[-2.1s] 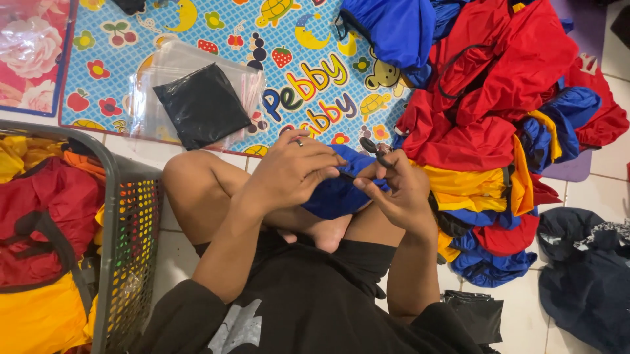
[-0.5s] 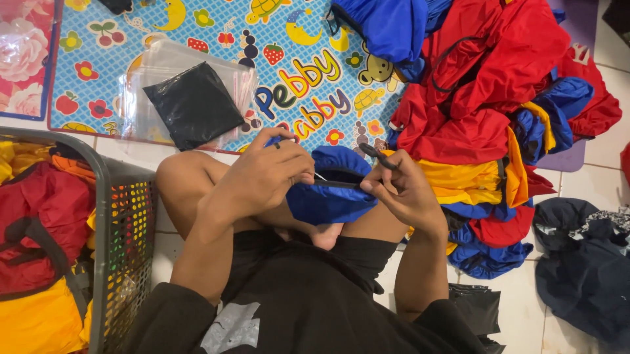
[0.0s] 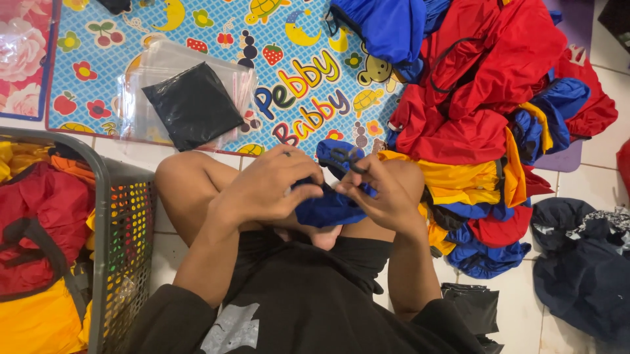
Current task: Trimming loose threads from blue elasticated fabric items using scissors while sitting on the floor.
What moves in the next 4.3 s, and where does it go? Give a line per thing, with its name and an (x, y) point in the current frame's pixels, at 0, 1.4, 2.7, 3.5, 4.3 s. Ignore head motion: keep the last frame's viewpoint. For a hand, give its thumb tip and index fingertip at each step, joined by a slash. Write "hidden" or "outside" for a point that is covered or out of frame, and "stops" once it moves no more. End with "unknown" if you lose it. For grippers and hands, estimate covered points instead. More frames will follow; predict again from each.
blue elasticated fabric cover: (329, 197) (326, 186) (323, 206) (318, 212) (308, 208)
black-handled scissors: (352, 164) (372, 157) (365, 158) (357, 167) (332, 206)
left hand: (323, 199)/(319, 178) (329, 191)/(328, 176) (323, 197)/(304, 173) (312, 183)/(301, 165) (308, 179)/(303, 174)
right hand: (346, 187)/(358, 180) (345, 188)/(368, 179) (337, 190)/(360, 176) (360, 164)/(342, 176) (325, 228)/(341, 214)

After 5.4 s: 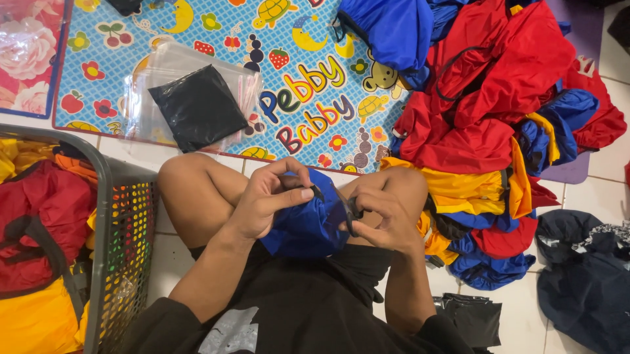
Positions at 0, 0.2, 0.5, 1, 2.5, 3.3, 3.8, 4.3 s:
blue elasticated fabric cover: (309, 218) (306, 210) (303, 211) (301, 218) (317, 194) (291, 178) (303, 186) (300, 181)
left hand: (310, 192)/(305, 184) (315, 196)/(310, 185) (314, 202)/(309, 193) (312, 199)/(301, 196) (326, 196)/(319, 176) (314, 187)/(307, 186) (311, 186)/(293, 195) (315, 183)/(293, 192)
right hand: (343, 224)/(360, 224) (344, 235)/(362, 226) (342, 235)/(360, 227) (339, 238)/(356, 229) (349, 221)/(370, 217) (345, 218)/(370, 213) (342, 216)/(364, 215) (347, 210)/(362, 216)

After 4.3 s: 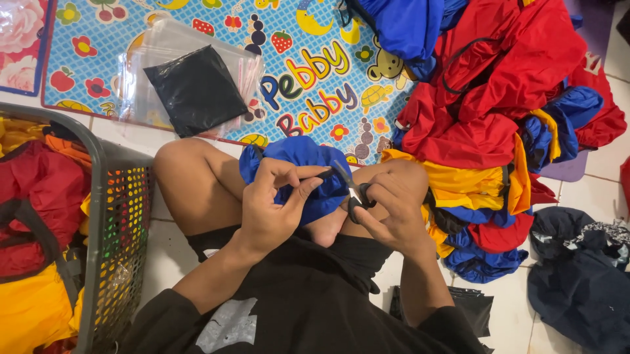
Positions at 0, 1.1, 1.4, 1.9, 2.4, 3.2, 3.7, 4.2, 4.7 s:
blue elasticated fabric cover: (305, 172) (315, 210) (319, 207) (326, 206) (313, 180) (321, 209) (312, 194) (313, 166) (311, 180)
black-handled scissors: (352, 192) (343, 151) (346, 165) (353, 168) (355, 171) (363, 166) (363, 162) (335, 182) (359, 196)
left hand: (321, 175)/(298, 184) (318, 184)/(301, 178) (319, 187)/(309, 180) (329, 180)/(330, 184) (326, 179)/(324, 182) (326, 186)/(330, 185) (333, 194)/(332, 186) (325, 186)/(323, 175) (323, 198)/(323, 190)
right hand: (351, 204)/(365, 210) (337, 189)/(360, 164) (345, 190)/(363, 169) (345, 184)/(366, 176) (342, 195)/(369, 185) (345, 183)/(377, 172) (371, 172)/(370, 175) (324, 204)/(332, 202) (344, 212)/(358, 204)

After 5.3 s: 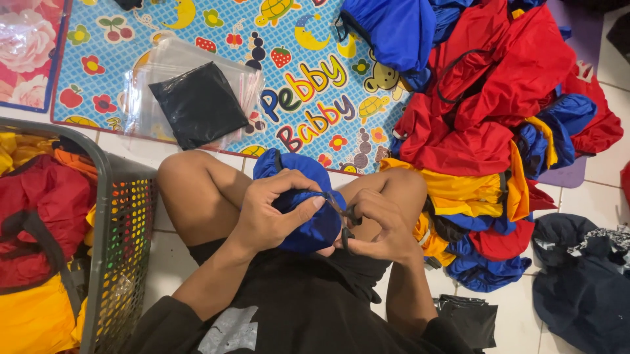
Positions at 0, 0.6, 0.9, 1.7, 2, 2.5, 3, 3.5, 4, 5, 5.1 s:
blue elasticated fabric cover: (305, 202) (301, 214) (301, 201) (313, 210) (314, 209) (308, 198) (305, 206) (296, 198) (294, 202) (303, 185) (300, 183)
black-handled scissors: (344, 215) (344, 215) (378, 195) (360, 198) (356, 201) (362, 210) (353, 211) (350, 209) (349, 211) (372, 156) (367, 156)
left hand: (321, 201)/(321, 198) (320, 204)/(328, 195) (321, 207)/(335, 177) (330, 192)/(327, 192) (329, 199)/(328, 190) (324, 203)/(324, 196) (319, 201)/(326, 195) (319, 202)/(324, 199) (317, 206)/(320, 205) (321, 196)/(326, 189) (321, 195)/(326, 188)
right hand: (337, 239)/(354, 230) (343, 228)/(357, 228) (364, 212)/(352, 204) (338, 199)/(343, 189) (339, 203)/(342, 191) (360, 233)/(376, 222) (359, 238)/(374, 220) (356, 229)/(373, 213) (355, 227)/(371, 216) (334, 198)/(363, 178) (333, 196)/(355, 181)

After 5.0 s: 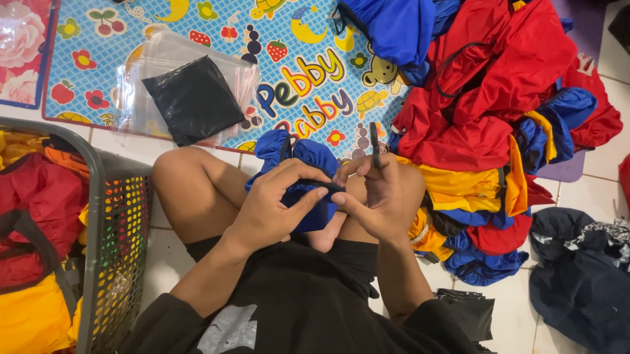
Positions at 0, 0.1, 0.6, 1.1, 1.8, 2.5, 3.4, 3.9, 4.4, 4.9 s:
blue elasticated fabric cover: (303, 179) (301, 177) (308, 216) (326, 198) (322, 200) (326, 203) (330, 196) (334, 192) (343, 199) (342, 195)
black-handled scissors: (375, 149) (369, 150) (384, 160) (374, 159) (427, 160) (419, 156) (420, 162) (410, 162) (391, 160) (422, 166)
left hand: (322, 190)/(327, 183) (322, 190)/(328, 183) (305, 186)/(308, 176) (326, 163)/(327, 183) (295, 164)/(282, 174) (307, 163)/(292, 172) (317, 160)/(299, 166) (330, 149)/(315, 152) (367, 168)/(350, 169) (337, 159)/(315, 167)
right hand: (336, 193)/(365, 173) (334, 191)/(356, 175) (360, 191)/(380, 188) (354, 191)/(368, 186) (402, 181)/(416, 184) (395, 178)/(411, 181) (394, 185)/(412, 190) (387, 183)/(409, 191) (371, 192)/(385, 187) (392, 187)/(416, 197)

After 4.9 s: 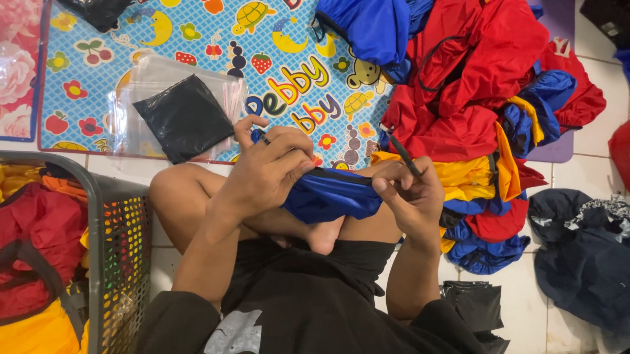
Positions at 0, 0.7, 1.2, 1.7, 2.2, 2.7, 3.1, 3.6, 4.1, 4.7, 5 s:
blue elasticated fabric cover: (329, 195) (325, 199) (327, 191) (322, 205) (326, 204) (323, 201) (314, 198) stops
black-handled scissors: (405, 157) (373, 158) (396, 159) (344, 163) (373, 159) (355, 162) (355, 158) (385, 158) (341, 160) (376, 156) (363, 159)
left hand: (318, 160)/(299, 170) (328, 160)/(306, 166) (298, 158)/(286, 171) (325, 182)/(311, 181) (306, 170)/(291, 182) (318, 175)/(308, 177) (310, 178)/(294, 181) (292, 173)/(281, 182) (323, 180)/(315, 181) (295, 175)/(285, 181) (311, 180)/(308, 183)
right hand: (379, 181)/(403, 189) (352, 182)/(368, 181) (372, 182)/(393, 189) (332, 191)/(343, 189) (354, 184)/(370, 183) (343, 185)/(357, 184) (342, 182)/(352, 180) (365, 179)/(381, 181) (329, 183)/(341, 183) (357, 176)/(374, 180) (346, 182)/(361, 183)

